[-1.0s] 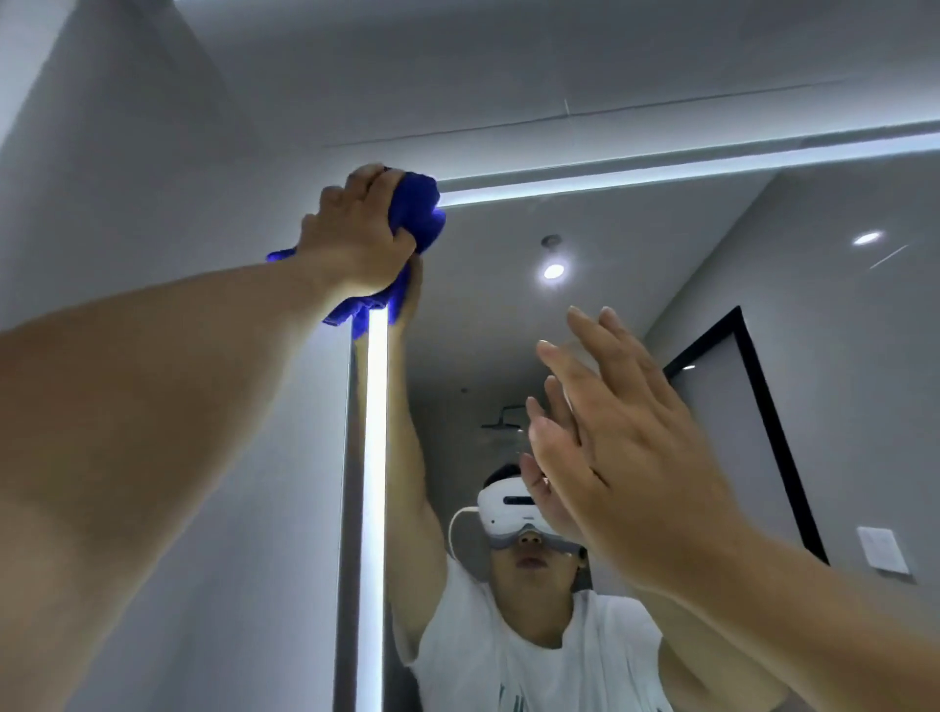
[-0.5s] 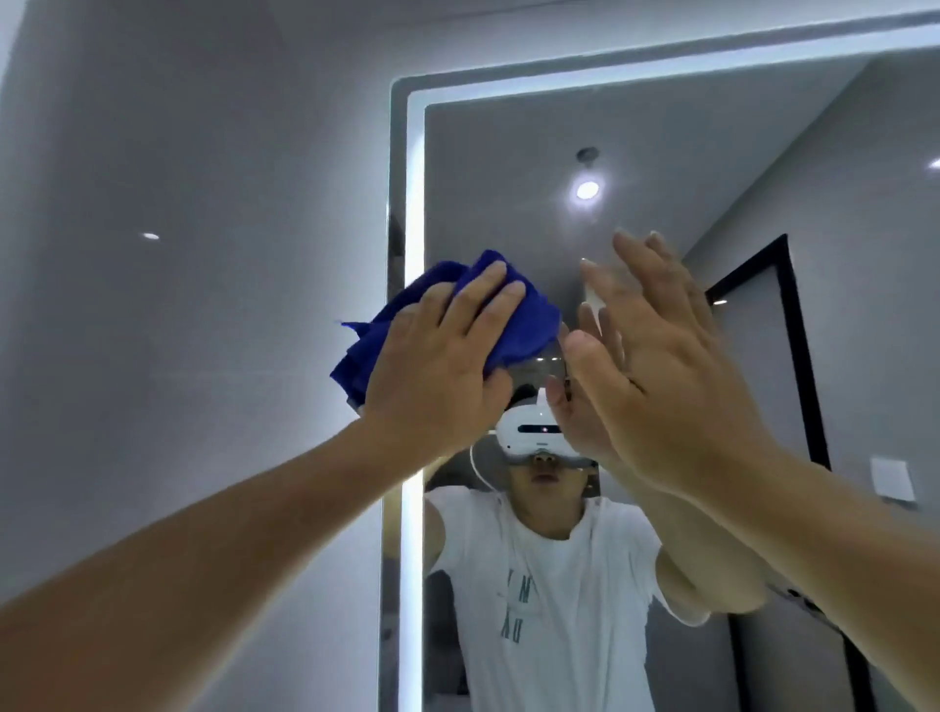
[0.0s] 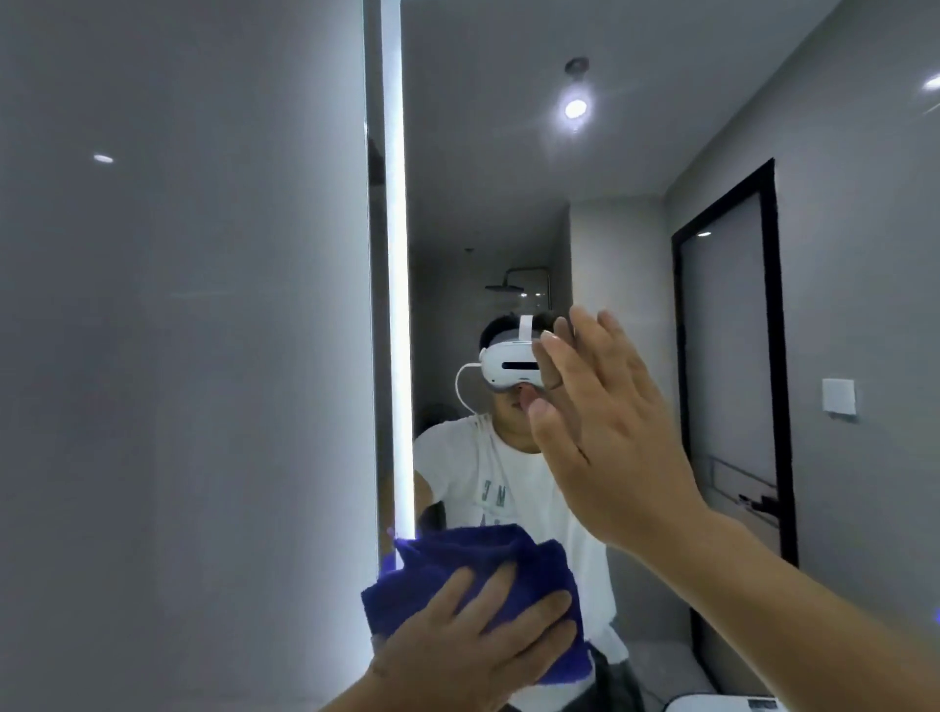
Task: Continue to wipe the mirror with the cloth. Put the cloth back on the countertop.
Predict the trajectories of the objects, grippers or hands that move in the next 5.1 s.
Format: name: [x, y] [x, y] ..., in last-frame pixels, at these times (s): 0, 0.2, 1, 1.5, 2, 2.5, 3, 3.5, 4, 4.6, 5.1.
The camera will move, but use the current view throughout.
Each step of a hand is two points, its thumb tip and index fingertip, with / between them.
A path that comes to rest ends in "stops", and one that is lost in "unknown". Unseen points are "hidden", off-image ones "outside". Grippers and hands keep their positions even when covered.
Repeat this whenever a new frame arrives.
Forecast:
blue cloth: [477, 599] [474, 533] [496, 616] [433, 570] [618, 607] [473, 694] outside [547, 653] outside outside hidden
left hand: [502, 664]/[557, 602] [492, 583]/[559, 561] [544, 667]/[571, 614] [464, 592]/[509, 564] [679, 656]/[689, 584] outside outside/[624, 708] [572, 694]/[640, 672] outside/[460, 672] outside unknown
right hand: [543, 394]/[542, 326] [558, 386]/[562, 318] [595, 442]/[597, 370] [637, 529]/[640, 453] [754, 544]/[746, 468] [711, 573]/[705, 496] [691, 607]/[684, 520] [772, 634]/[762, 537] outside/[705, 668] outside unknown

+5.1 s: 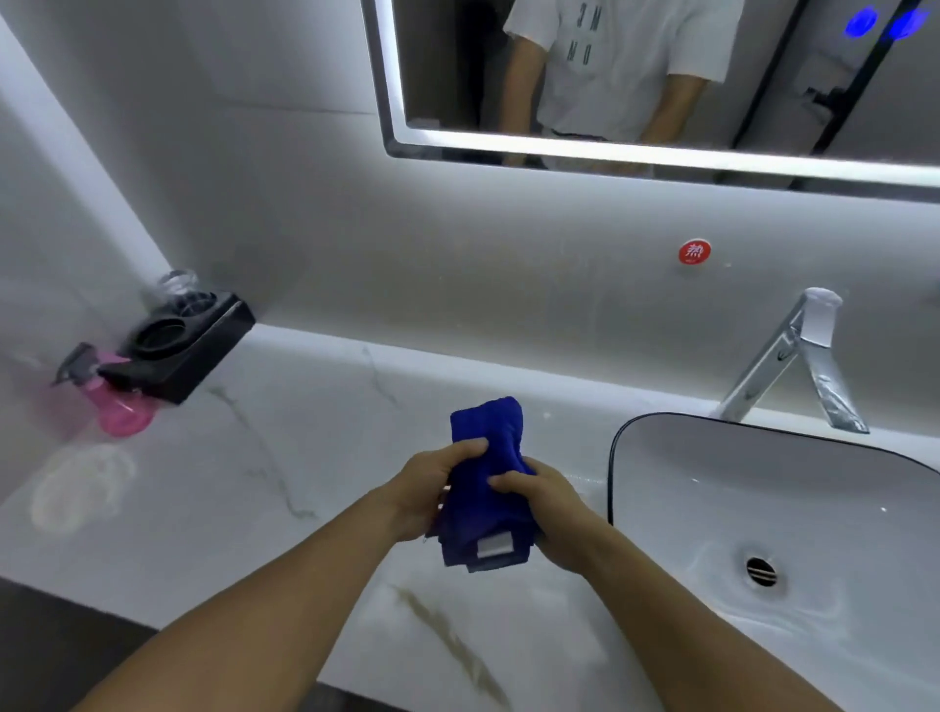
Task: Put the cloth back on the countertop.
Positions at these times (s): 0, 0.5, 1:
blue cloth: [486, 484] [503, 534] [498, 534]
left hand: [493, 452]/[495, 467] [500, 512]/[485, 488] [477, 505]/[467, 470]
right hand: [487, 488]/[480, 472] [510, 530]/[527, 520] [513, 543]/[532, 514]

